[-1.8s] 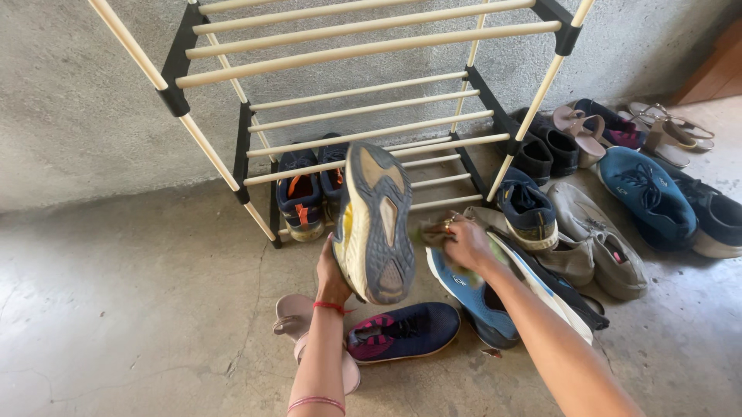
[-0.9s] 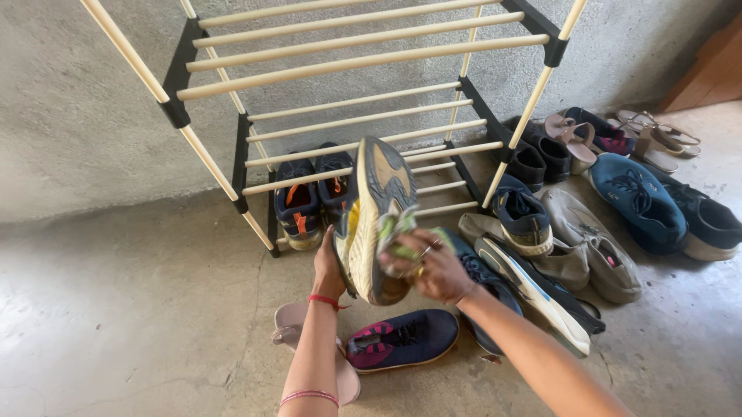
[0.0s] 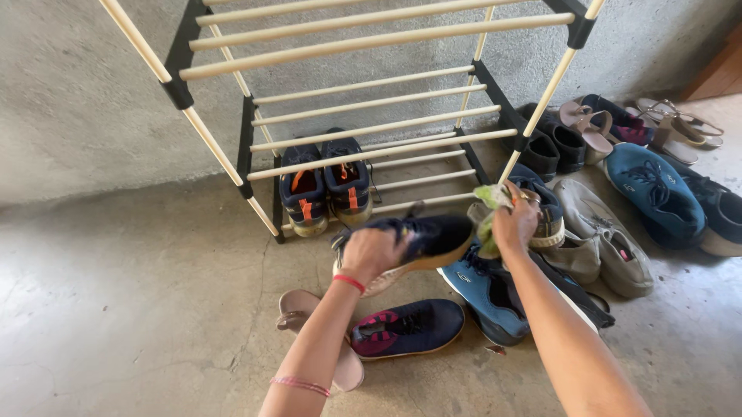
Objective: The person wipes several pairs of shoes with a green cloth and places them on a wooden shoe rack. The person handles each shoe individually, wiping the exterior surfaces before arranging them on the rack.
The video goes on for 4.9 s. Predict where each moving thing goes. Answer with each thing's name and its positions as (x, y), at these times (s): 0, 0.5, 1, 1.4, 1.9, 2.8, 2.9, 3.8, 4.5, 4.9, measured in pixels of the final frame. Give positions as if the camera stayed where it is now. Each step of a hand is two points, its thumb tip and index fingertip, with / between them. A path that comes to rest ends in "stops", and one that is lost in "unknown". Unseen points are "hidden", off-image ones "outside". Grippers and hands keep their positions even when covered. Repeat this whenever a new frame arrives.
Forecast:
navy sneaker with yellow logo: (408, 246) (397, 269) (383, 269) (388, 266) (393, 270) (399, 281) (395, 276) (402, 207) (390, 159) (387, 158)
green and grey cloth: (488, 217) (424, 250) (375, 239) (435, 239) (510, 273) stops
left hand: (409, 237)/(389, 252) (379, 288)/(372, 277) (313, 247)/(324, 246) (339, 247)/(333, 243) (351, 262)/(344, 240) (353, 276)/(349, 266) (353, 280)/(345, 273) (403, 237)/(387, 240) (392, 183)/(377, 182) (388, 183)/(378, 185)
right hand: (505, 212)/(506, 184) (430, 248)/(417, 220) (371, 248)/(351, 237) (405, 243)/(399, 235) (422, 270)/(428, 244) (389, 272)/(388, 266) (393, 263)/(392, 261) (419, 234)/(430, 231) (408, 184)/(418, 177) (406, 181)/(411, 177)

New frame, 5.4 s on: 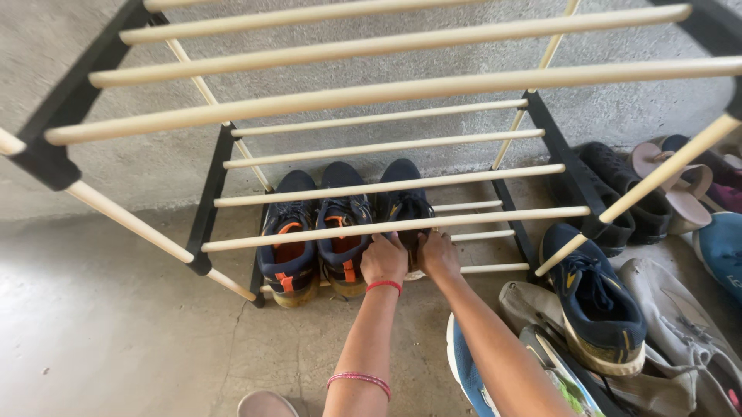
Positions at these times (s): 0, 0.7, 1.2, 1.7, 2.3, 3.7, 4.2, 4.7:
navy sneaker with yellow logo: (405, 212) (400, 226) stops
navy sneaker with yellow logo: (592, 299) (592, 299) (592, 299) (592, 299) (592, 299) (577, 291) (579, 287) (660, 305)
green and grey cloth: (565, 390) (514, 405) (520, 380) (566, 339) (672, 320) (632, 307) (625, 304) (711, 314)
left hand: (395, 234)/(380, 243) (477, 340)/(459, 298) (519, 357)/(501, 322) (539, 330)/(562, 322) (587, 332)/(578, 331) (569, 253)/(573, 270) (580, 259)/(580, 264) (642, 308)/(643, 299)
right hand: (421, 234)/(435, 227) (504, 357)/(516, 343) (556, 375)/(547, 354) (600, 355)/(585, 328) (687, 358)/outside (646, 319)/(670, 294) (642, 318)/(648, 299) (727, 336)/outside

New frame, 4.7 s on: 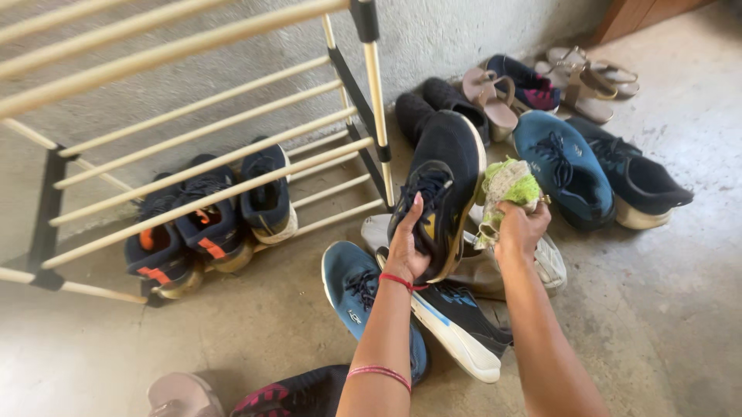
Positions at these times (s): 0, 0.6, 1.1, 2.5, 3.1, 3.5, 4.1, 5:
navy sneaker with yellow logo: (441, 195) (312, 253) (189, 313) (179, 275) (189, 282) (214, 285) (224, 282) (264, 310)
green and grey cloth: (509, 193) (392, 179) (204, 224) (242, 345) (256, 311) (247, 250) (293, 207) (302, 276)
left hand: (416, 199)/(433, 193) (274, 259)/(312, 246) (150, 301)/(183, 287) (148, 285)/(164, 259) (152, 285)/(172, 270) (187, 282)/(209, 269) (228, 286)/(232, 269) (283, 320)/(286, 306)
right hand: (501, 205)/(515, 190) (391, 203)/(405, 160) (233, 247)/(185, 205) (257, 366)/(205, 369) (267, 322)/(220, 323) (262, 270)/(220, 244) (303, 237)/(283, 188) (326, 295)/(297, 269)

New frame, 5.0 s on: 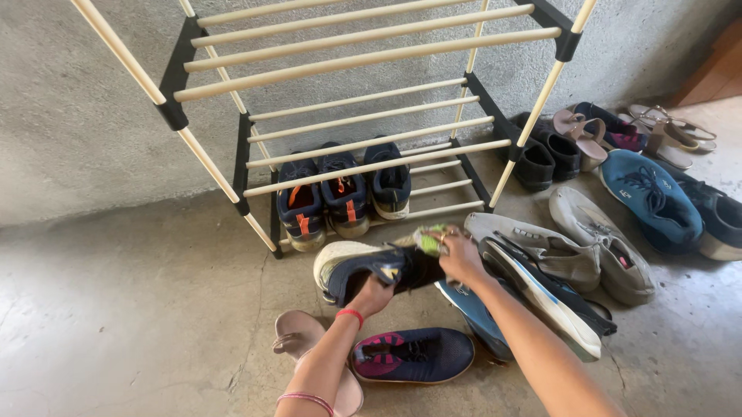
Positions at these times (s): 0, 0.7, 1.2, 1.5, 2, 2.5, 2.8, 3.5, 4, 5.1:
navy sneaker with yellow logo: (380, 270) (363, 280) (371, 244) (366, 235) (359, 230) (376, 231) (384, 235) (377, 245) (391, 261) (370, 290)
green and grey cloth: (430, 240) (416, 264) (386, 230) (412, 225) (466, 226) (439, 240) (429, 207) (444, 230) (419, 225) (444, 257)
left hand: (397, 280)/(399, 270) (353, 249)/(357, 260) (372, 231)/(384, 234) (356, 223)/(355, 218) (344, 216)/(348, 219) (388, 229)/(377, 230) (395, 231)/(383, 227) (400, 247)/(383, 251) (415, 277)/(398, 272) (431, 261)/(418, 271)
right hand: (450, 258)/(426, 234) (425, 285)/(409, 254) (400, 254)/(388, 230) (420, 257)/(399, 221) (474, 251)/(462, 216) (451, 258)/(431, 233) (444, 232)/(429, 200) (459, 246)/(442, 227) (434, 243)/(409, 215) (456, 268)/(451, 256)

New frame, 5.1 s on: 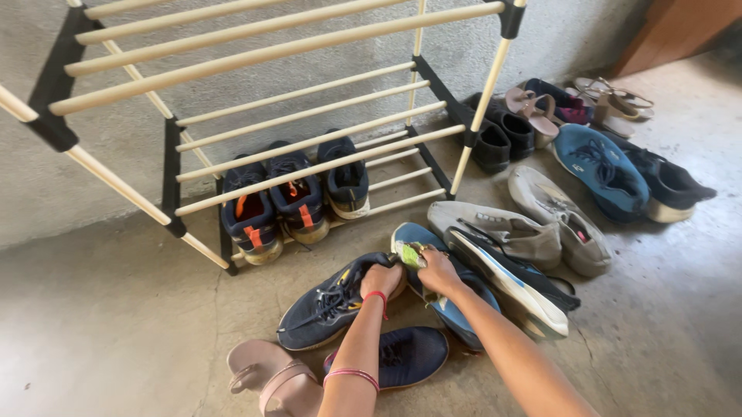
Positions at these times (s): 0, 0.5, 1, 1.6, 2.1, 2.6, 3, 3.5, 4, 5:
navy sneaker with yellow logo: (339, 301) (362, 267) (340, 247) (341, 261) (368, 280) (368, 280) (364, 291) (376, 244) (360, 238) (377, 241)
green and grey cloth: (412, 256) (377, 214) (386, 277) (404, 221) (408, 278) (407, 273) (418, 267) (402, 206) (366, 252) (454, 180)
left hand: (399, 262)/(387, 273) (333, 211)/(349, 212) (301, 206)/(322, 204) (376, 282)/(375, 278) (388, 342)/(378, 325) (407, 265)/(397, 274) (361, 259)/(372, 267) (350, 227)/(372, 225) (321, 230)/(341, 222) (377, 243)/(378, 234)
right hand: (425, 266)/(419, 253) (391, 245)/(366, 208) (398, 293)/(373, 295) (421, 242)/(399, 225) (420, 272)/(411, 261) (408, 276)/(409, 268) (422, 274)/(417, 259) (408, 231)/(407, 208) (382, 279)/(355, 270) (451, 213)/(444, 179)

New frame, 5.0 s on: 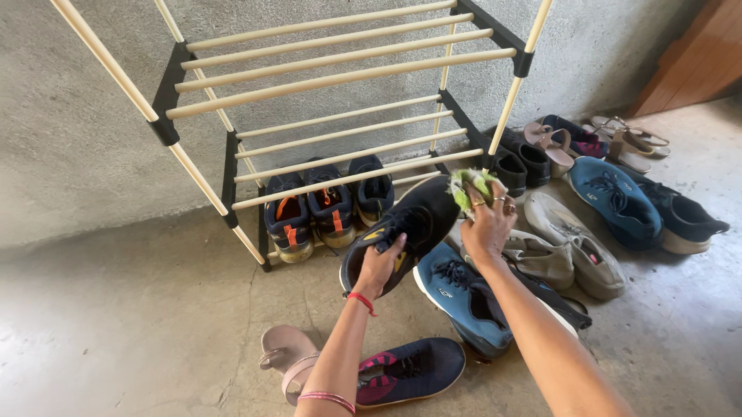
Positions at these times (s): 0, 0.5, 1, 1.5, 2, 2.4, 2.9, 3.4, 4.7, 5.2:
navy sneaker with yellow logo: (401, 235) (398, 231) (394, 218) (381, 212) (374, 213) (381, 218) (370, 231) (386, 268) (347, 258) (375, 246)
green and grey cloth: (471, 189) (456, 183) (388, 210) (402, 201) (397, 245) (385, 234) (451, 212) (393, 227) (476, 297) (481, 284)
left hand: (402, 235)/(402, 230) (391, 226)/(394, 228) (343, 213)/(387, 210) (323, 207)/(368, 208) (312, 209)/(358, 199) (326, 200)/(332, 208) (375, 236)/(373, 227) (386, 286)/(380, 278) (354, 246)/(347, 248) (360, 227)/(367, 234)
right hand: (466, 218)/(462, 187) (462, 219)/(458, 178) (402, 243)/(378, 216) (424, 234)/(397, 214) (417, 258)/(400, 262) (401, 259)/(373, 255) (454, 221)/(444, 217) (419, 250)/(397, 230) (461, 302)/(455, 274) (383, 278)/(392, 255)

